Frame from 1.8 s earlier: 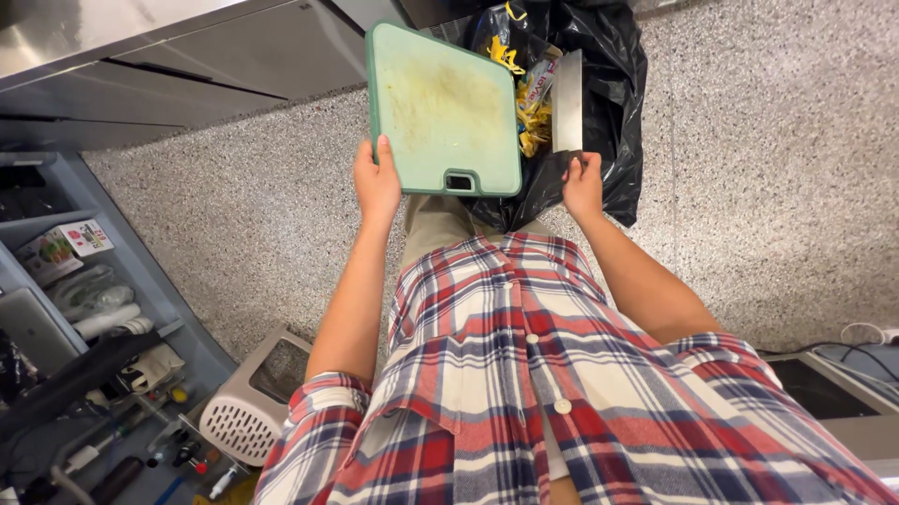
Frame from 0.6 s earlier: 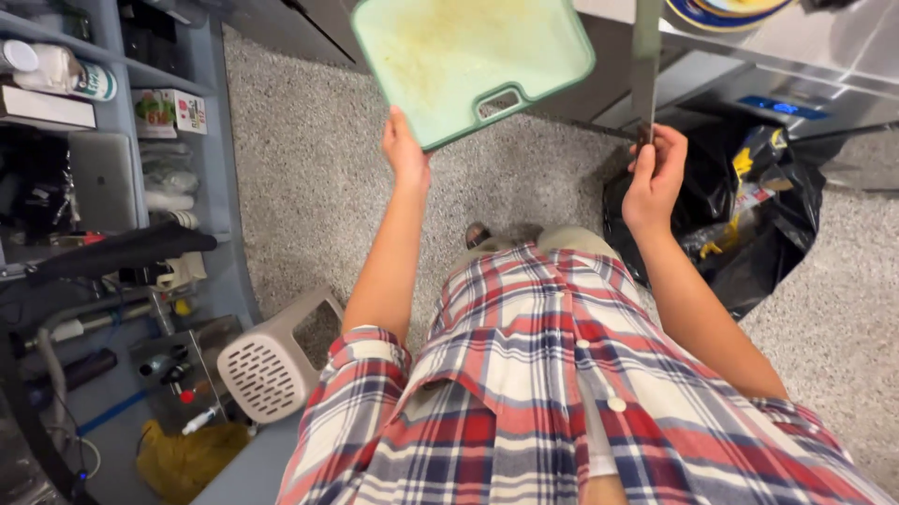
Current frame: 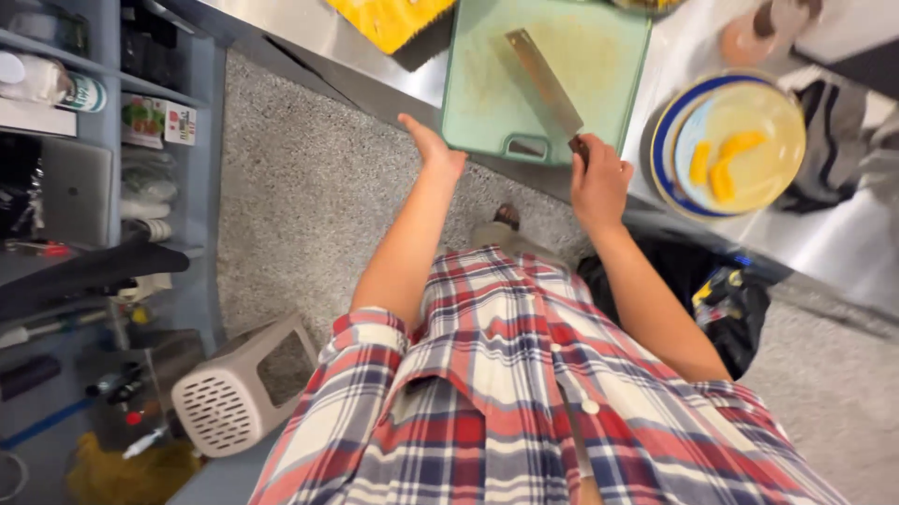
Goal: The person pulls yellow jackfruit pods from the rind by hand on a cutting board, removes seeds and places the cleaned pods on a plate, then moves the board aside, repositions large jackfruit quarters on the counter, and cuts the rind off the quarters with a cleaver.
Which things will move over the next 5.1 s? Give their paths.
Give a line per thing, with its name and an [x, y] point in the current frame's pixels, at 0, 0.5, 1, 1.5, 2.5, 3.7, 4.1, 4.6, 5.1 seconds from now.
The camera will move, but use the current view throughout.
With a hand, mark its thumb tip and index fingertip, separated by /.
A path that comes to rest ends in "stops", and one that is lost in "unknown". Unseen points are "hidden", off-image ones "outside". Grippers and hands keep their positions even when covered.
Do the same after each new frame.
green cutting board: [545, 77] [629, 169] stops
cleaver with wooden handle: [551, 95] [647, 207] [647, 207] [647, 207] [647, 207] [647, 207] [647, 207] [634, 171] [675, 158]
large jackfruit quarter: [393, 17] [393, 17] outside [530, 22] outside stops
tapered jackfruit wedge: hidden outside outside [334, 31] [262, 98] [596, 157] [561, 140] [539, 119] [594, 135]
left hand: [399, 114]/[442, 105] [344, 3]/outside outside [337, 90]/[283, 6] [269, 187]/[228, 133] [520, 214]/[518, 155] [495, 191]/[497, 138] [467, 172]/[475, 108] [518, 184]/[529, 113]
right hand: [576, 158]/[584, 138] [566, 120]/[586, 91] [554, 75]/[574, 67] [570, 117]/[593, 101] [438, 119]/[437, 117] [697, 122]/[668, 106] [669, 117]/[690, 97] [642, 211]/[668, 187] [688, 232]/[694, 221]

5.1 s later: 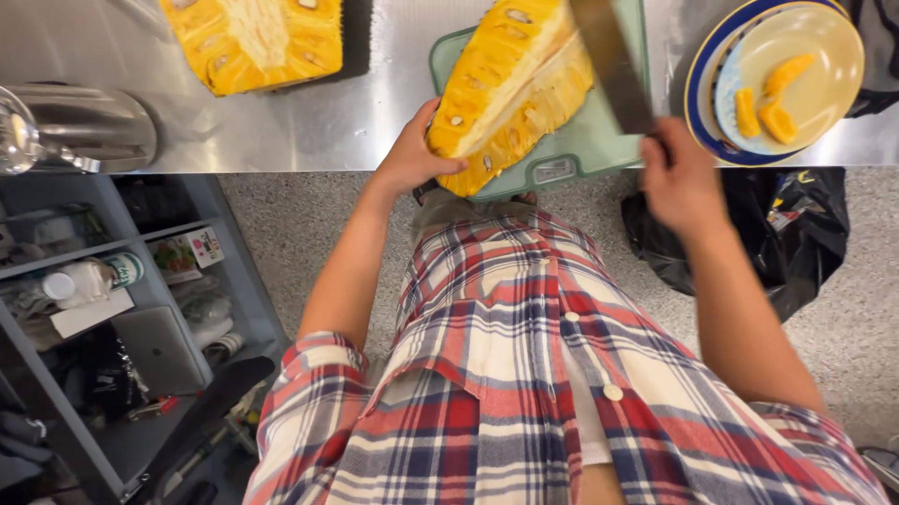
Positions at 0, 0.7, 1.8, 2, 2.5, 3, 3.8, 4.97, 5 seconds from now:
cleaver with wooden handle: [618, 77] [562, 95] [558, 94] [568, 118] [561, 104] [568, 106] [576, 106] [637, 128] [645, 129]
tapered jackfruit wedge: [514, 91] [555, 73] [581, 77] [586, 84] [591, 97] [599, 102] [591, 92] [552, 107] [552, 108]
left hand: [466, 166]/[451, 98] [529, 127]/[517, 98] [547, 129]/[535, 102] [547, 133]/[535, 107] [551, 135]/[539, 110] [558, 142]/[549, 114] [557, 160]/[568, 81] [552, 169]/[557, 84] [555, 169]/[559, 85]
right hand: [645, 142]/[647, 129] [594, 165]/[608, 153] [583, 162]/[599, 157] [595, 176]/[611, 173] [595, 167]/[606, 153] [597, 169]/[609, 163] [610, 171]/[625, 162] [692, 179]/[704, 170] [701, 181]/[710, 171]

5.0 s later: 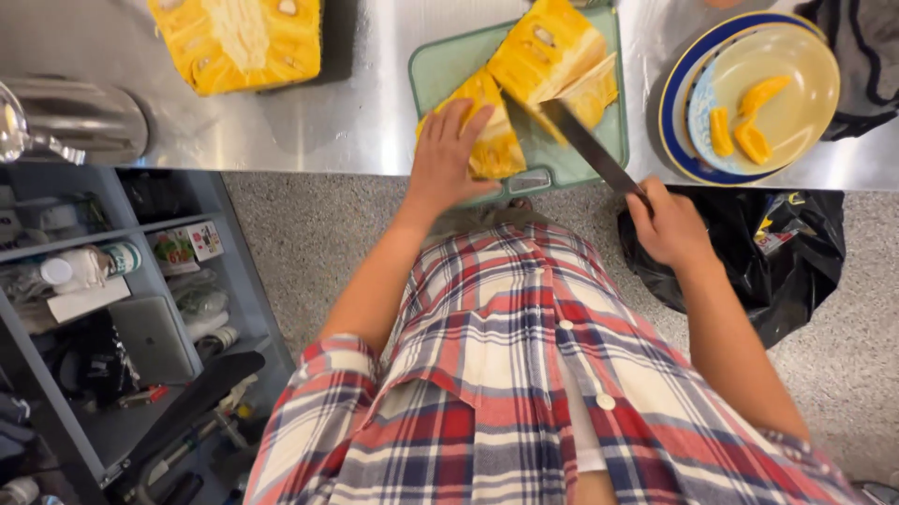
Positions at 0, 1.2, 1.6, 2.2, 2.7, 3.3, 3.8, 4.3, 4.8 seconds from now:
cleaver with wooden handle: [593, 150] [611, 59] [612, 94] [566, 75] [558, 83] [557, 107] [519, 107] [520, 109] [517, 116]
tapered jackfruit wedge: [478, 129] [467, 151] [467, 151] [479, 128] [496, 123] [512, 129] [495, 127] [492, 122] [489, 123]
blocky jackfruit chunk: [555, 63] [432, 17] [386, 24] [386, 24] [386, 24] [386, 24] [386, 24] [386, 24] hidden
left hand: [493, 187]/[487, 108] [434, 8]/outside unknown
right hand: [629, 200]/[639, 191] [619, 65]/[621, 57] [604, 137]/[620, 124] [566, 127]/[578, 109] [559, 132]/[571, 113] [568, 176]/[583, 148] [541, 177]/[548, 149] [546, 174]/[552, 151] [541, 176]/[549, 160]

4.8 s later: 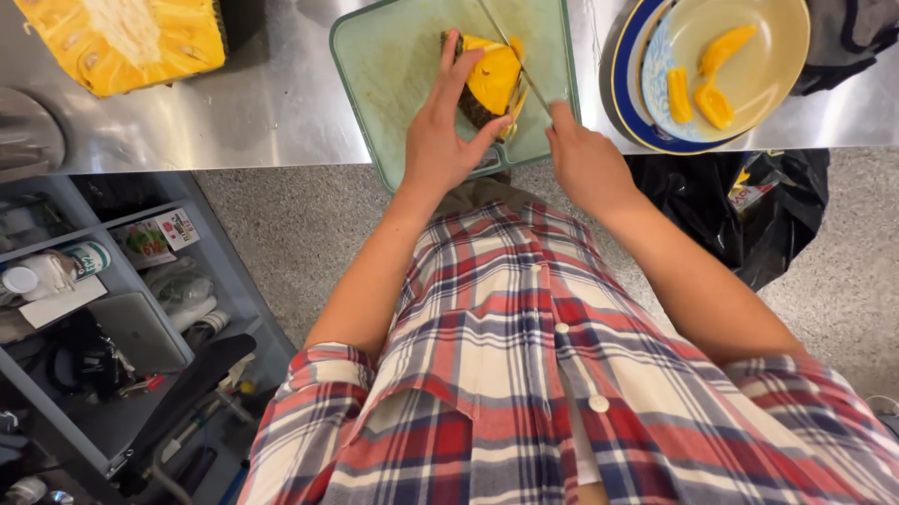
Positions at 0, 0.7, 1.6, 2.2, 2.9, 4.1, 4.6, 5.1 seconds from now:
cleaver with wooden handle: [518, 63] [530, 66] [529, 53] [465, 86] [482, 82] [510, 106] [510, 105] [518, 113]
tapered jackfruit wedge: [492, 81] [480, 90] [443, 90] [450, 86] [471, 79] [465, 85] [475, 85] [500, 105]
left hand: [510, 119]/[476, 48] [473, 140]/[439, 73] [414, 80]/[382, 36] [493, 144]/[409, 80] [501, 144]/[436, 84] [536, 74]/[506, 8] [534, 69]/[514, 12] [535, 61]/[519, 1]
right hand: [547, 134]/[556, 115] [558, 137]/[567, 121] [568, 116]/[564, 107] [529, 137]/[526, 116] [540, 143]/[546, 124] [530, 142]/[549, 126] [528, 137]/[549, 125] [541, 158]/[560, 147]

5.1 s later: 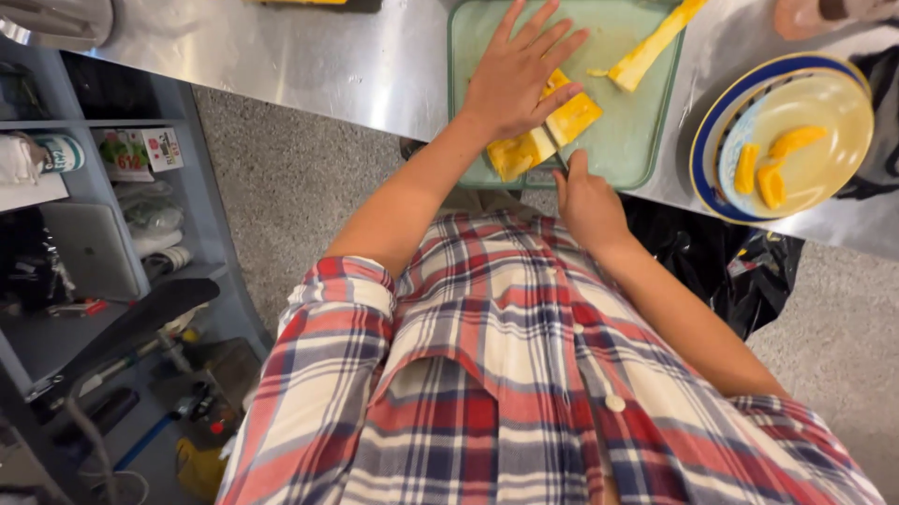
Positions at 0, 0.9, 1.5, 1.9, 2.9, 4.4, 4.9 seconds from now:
cleaver with wooden handle: [545, 133] [532, 95] [543, 99] [557, 111] [557, 95] [685, 102] [690, 91]
tapered jackfruit wedge: [541, 119] [499, 85] [512, 90] [512, 91] [514, 78] [625, 107] [625, 107]
left hand: [581, 89]/[581, 30] [529, 152]/[533, 126] [522, 157]/[525, 132] [511, 155]/[513, 128] [509, 119]/[480, 54] [657, 13]/[663, 32] outside/[662, 25]
right hand: [554, 182]/[574, 176] [551, 167]/[571, 163] [556, 177]/[575, 172] [572, 178]/[588, 176] [576, 165]/[589, 164] [668, 159]/[661, 171] [667, 149]/[658, 159]

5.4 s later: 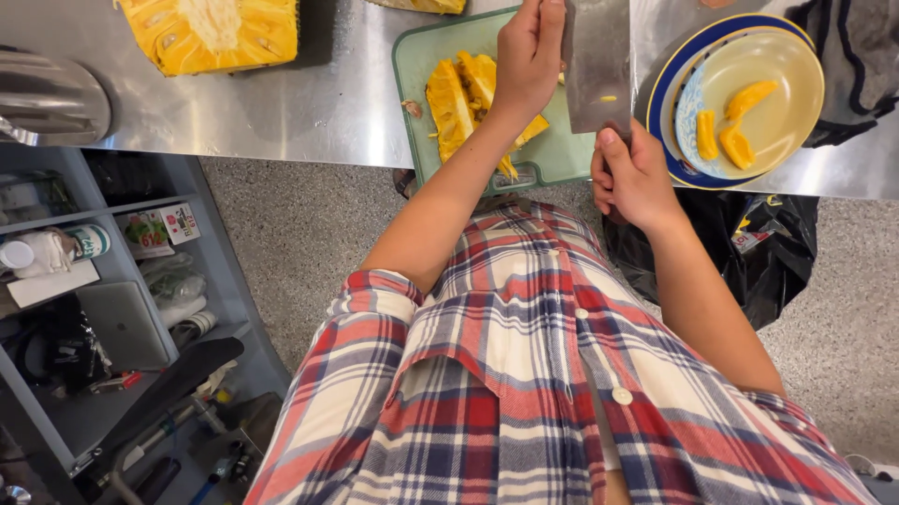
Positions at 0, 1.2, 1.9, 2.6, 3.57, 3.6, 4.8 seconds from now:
cleaver with wooden handle: [600, 73] [572, 83] [572, 87] [670, 64] [485, 103] stops
tapered jackfruit wedge: [449, 109] [449, 109] [449, 109] [449, 109] [444, 88] stops
left hand: [556, 1]/[561, 25] [536, 21]/[538, 38] [535, 31]/[532, 48] [486, 24]/[487, 33] [475, 118]/[422, 69] [474, 119]/[423, 69] [465, 116]/[432, 74]
right hand: [605, 130]/[600, 146] [575, 142]/[573, 156] [579, 144]/[575, 156] [659, 112]/[648, 128] [509, 169]/[523, 166] [508, 168]/[523, 166] [509, 162]/[528, 158]

